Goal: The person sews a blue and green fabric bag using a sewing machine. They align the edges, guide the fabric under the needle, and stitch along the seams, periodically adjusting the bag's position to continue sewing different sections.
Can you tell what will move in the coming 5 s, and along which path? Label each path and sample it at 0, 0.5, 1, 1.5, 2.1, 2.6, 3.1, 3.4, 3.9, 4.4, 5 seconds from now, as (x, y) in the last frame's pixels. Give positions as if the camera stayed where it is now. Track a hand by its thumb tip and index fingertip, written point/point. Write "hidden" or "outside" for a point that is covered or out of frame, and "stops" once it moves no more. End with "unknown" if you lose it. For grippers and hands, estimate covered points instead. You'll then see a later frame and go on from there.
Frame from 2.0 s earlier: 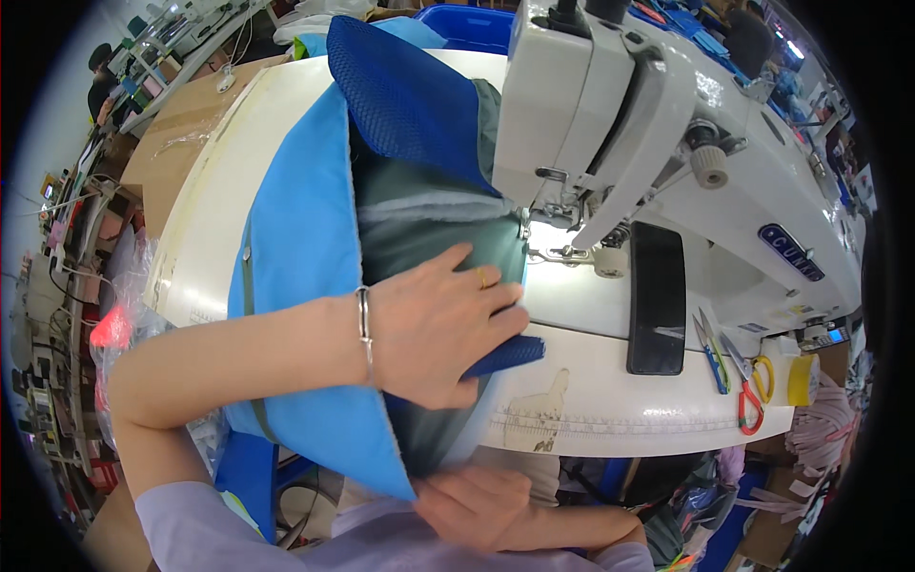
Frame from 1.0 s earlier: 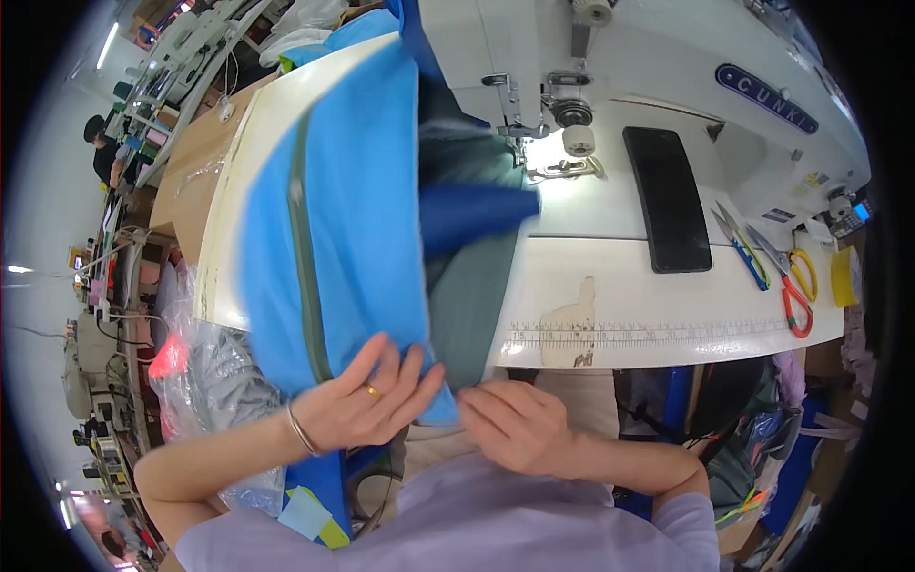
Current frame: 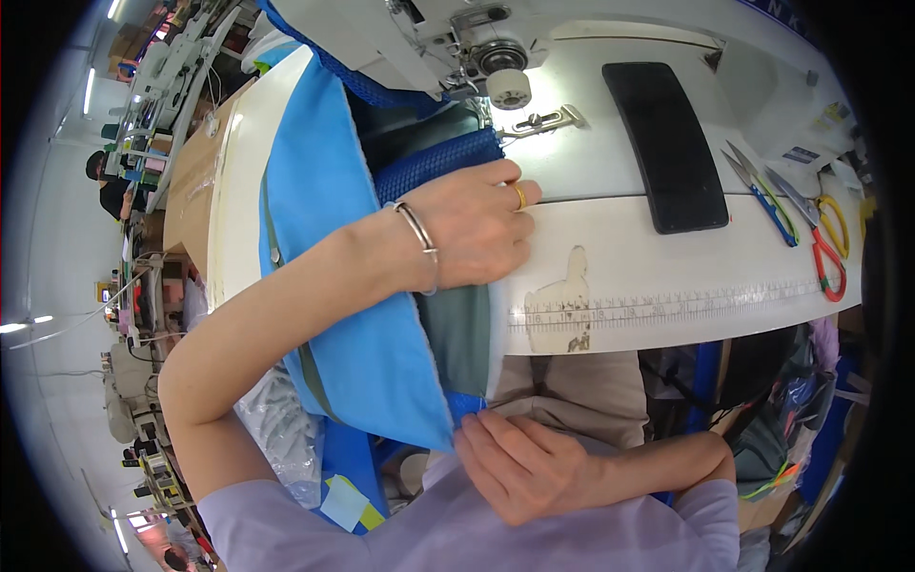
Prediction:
blue and green fabric bag: (383, 222) (383, 213) (380, 210) (386, 213) (380, 215) (380, 223) (371, 218) (371, 213) (370, 204) (379, 205) (371, 183)
left hand: (490, 257)/(489, 251) (479, 341)/(487, 331) (467, 364)/(465, 356) (489, 200)/(489, 194) (470, 229)/(524, 198) (452, 171)/(466, 166) (476, 276)/(494, 268) (452, 268)/(495, 217) (484, 239)/(506, 206) (499, 264)/(507, 207) (500, 226)/(501, 172)
right hand: (476, 456)/(477, 432) (478, 460)/(480, 435) (489, 439)/(493, 425) (483, 447)/(493, 438) (483, 441)/(495, 433) (467, 463)/(481, 453) (469, 438)/(483, 429) (473, 434)/(486, 428) (476, 426)/(492, 419) (472, 431)/(479, 423) (459, 406)/(467, 396)

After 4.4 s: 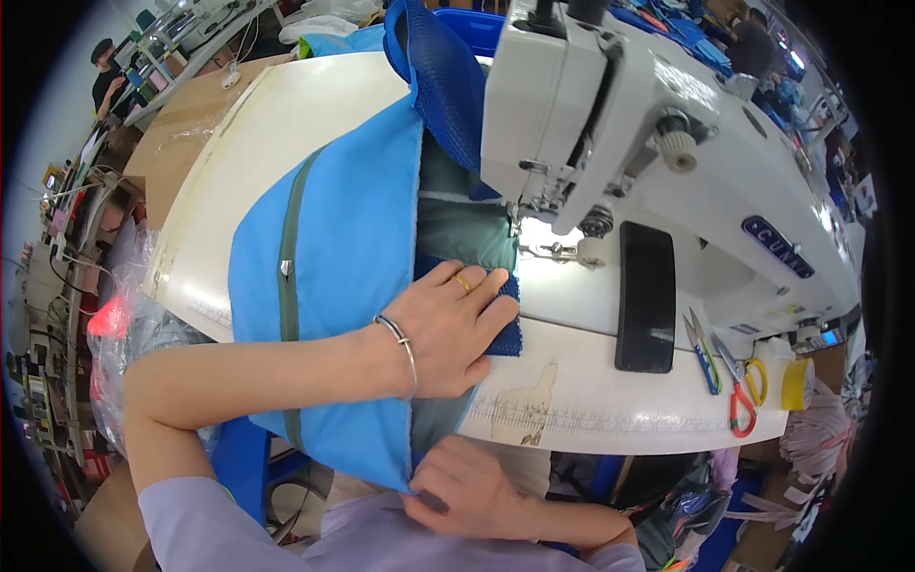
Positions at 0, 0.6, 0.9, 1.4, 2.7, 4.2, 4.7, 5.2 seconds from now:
blue and green fabric bag: (386, 257) (388, 233) (387, 232) (391, 226) (394, 239) (384, 232) stops
left hand: (473, 351)/(503, 307) (486, 319)/(506, 273) (427, 275)/(483, 238) (452, 246)/(488, 208) (460, 256)/(478, 228) (452, 301)/(505, 247) (461, 299)/(503, 249) (454, 311)/(503, 249)
right hand: (409, 491)/(423, 487) (405, 468)/(421, 461) (420, 469)/(424, 463) (423, 463)/(422, 452) (420, 471)/(420, 452) (421, 468)/(416, 449) (425, 461)/(424, 445) (427, 455)/(432, 439)

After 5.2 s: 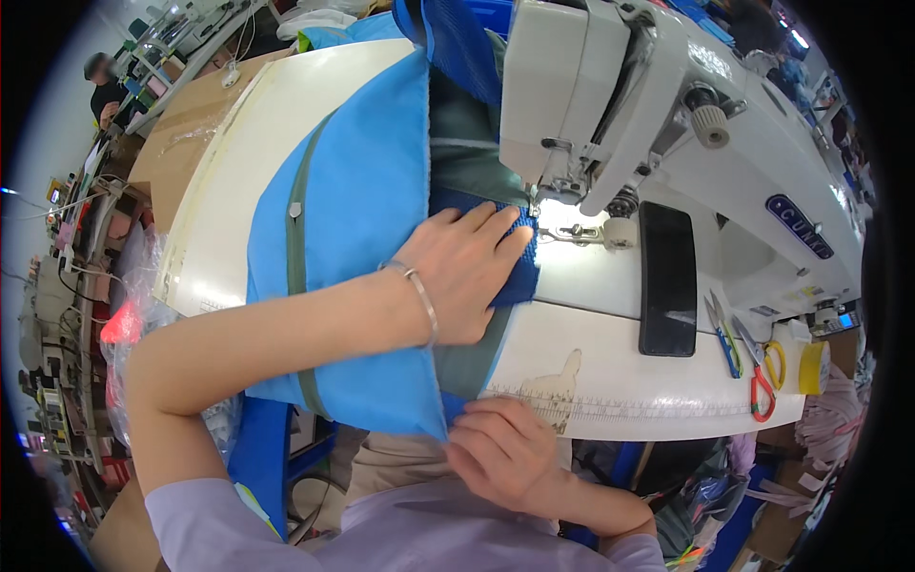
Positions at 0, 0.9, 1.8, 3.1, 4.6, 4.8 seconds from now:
blue and green fabric bag: (400, 212) (405, 218) (398, 223) (410, 239) (411, 186) (416, 162)
left hand: (475, 298)/(524, 232) (449, 285)/(496, 203) (435, 368)/(489, 337) (438, 397)/(521, 364) (480, 334)/(502, 303) (478, 306)/(515, 269)
right hand: (452, 446)/(456, 430) (467, 448)/(461, 421) (491, 408)/(494, 381) (466, 449)/(480, 414) (513, 390)/(505, 360) (514, 362)/(509, 334)

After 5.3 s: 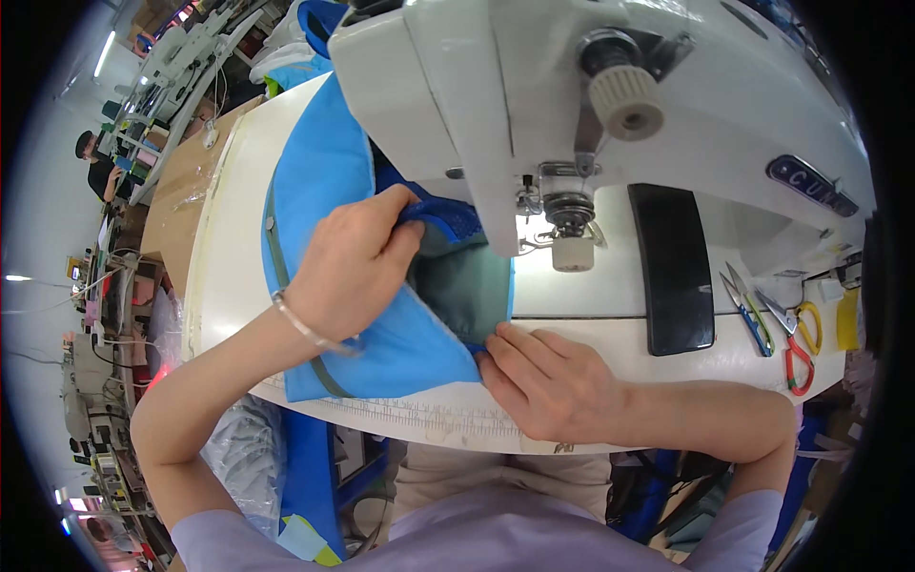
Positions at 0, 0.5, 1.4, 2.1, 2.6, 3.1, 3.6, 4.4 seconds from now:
blue and green fabric bag: (375, 212) (377, 225) (384, 240) (384, 205) (386, 200) (383, 201) (385, 201) (381, 190)
left hand: (409, 244)/(415, 216) (427, 295)/(471, 258) (452, 357)/(490, 326) (481, 316)/(511, 281) (466, 314)/(486, 295) (486, 286)/(492, 265) (469, 296)/(489, 274) (484, 278)/(490, 260)
right hand: (504, 381)/(494, 358) (491, 383)/(479, 358) (501, 427)/(507, 405) (516, 380)/(499, 353) (516, 377)/(498, 349) (516, 375)/(502, 349) (513, 372)/(508, 356) (519, 334)/(511, 311)

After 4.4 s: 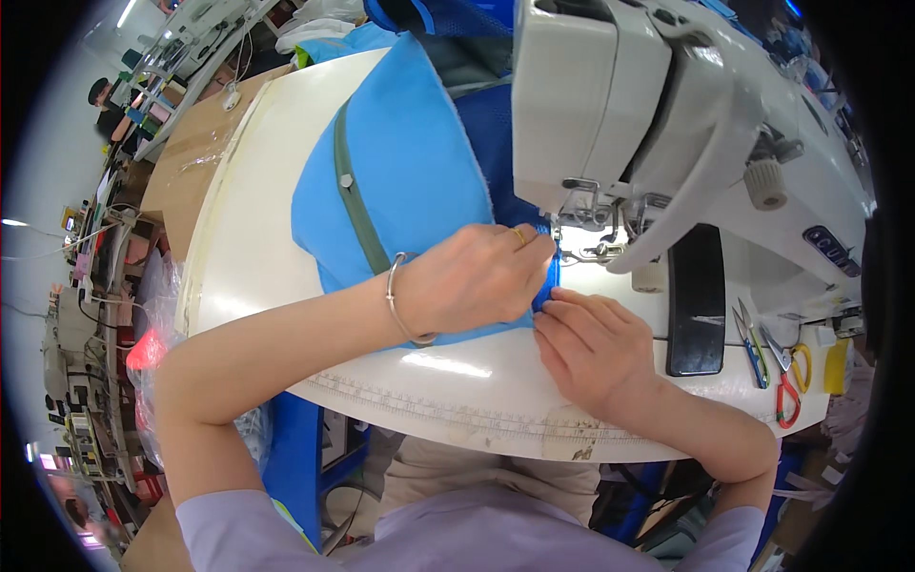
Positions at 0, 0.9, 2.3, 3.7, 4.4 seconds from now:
blue and green fabric bag: (426, 179) (431, 167) (419, 158) outside (225, 552)
left hand: (518, 283)/(526, 266) (513, 265)/(542, 255) (529, 259)/(539, 255) unknown
right hand: (546, 342)/(543, 319) (548, 318)/(545, 294) (603, 308)/(614, 319) (446, 368)/(425, 337) unknown

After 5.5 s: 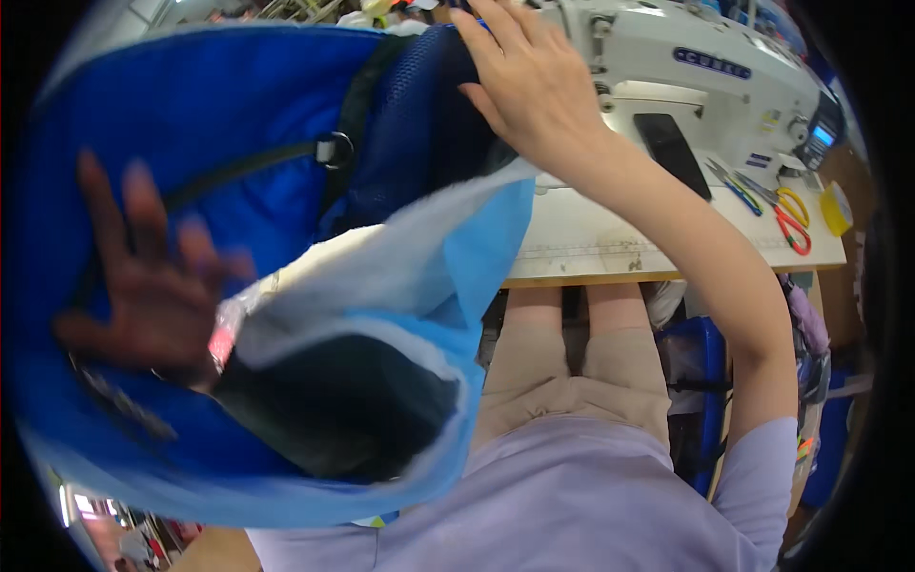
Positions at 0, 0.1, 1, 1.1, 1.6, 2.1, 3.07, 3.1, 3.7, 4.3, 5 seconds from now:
blue and green fabric bag: (286, 265) (242, 268) (454, 245) (448, 248) (451, 228) (449, 231) (477, 255) (476, 253) (480, 242) (459, 243) (473, 232)
left hand: (35, 268)/(108, 100) (43, 253)/(122, 83) (487, 192)/(479, 155) (495, 178)/(487, 152) (322, 116)/(331, 112) (479, 192)/(483, 156) (514, 182)/(517, 150) (517, 179)/(521, 147) (539, 159)/(533, 138) (499, 218)/(522, 201) (514, 224)/(550, 209)
right hand: (452, 79)/(448, 39) (419, 155)/(399, 116) (445, 390)/(424, 326) (398, 388)/(377, 327) (439, 325)/(432, 284) (527, 340)/(524, 314) (512, 338)/(521, 378) (518, 339)/(522, 372) (547, 321)/(537, 342) (507, 373)/(514, 374) (548, 403)/(565, 388)

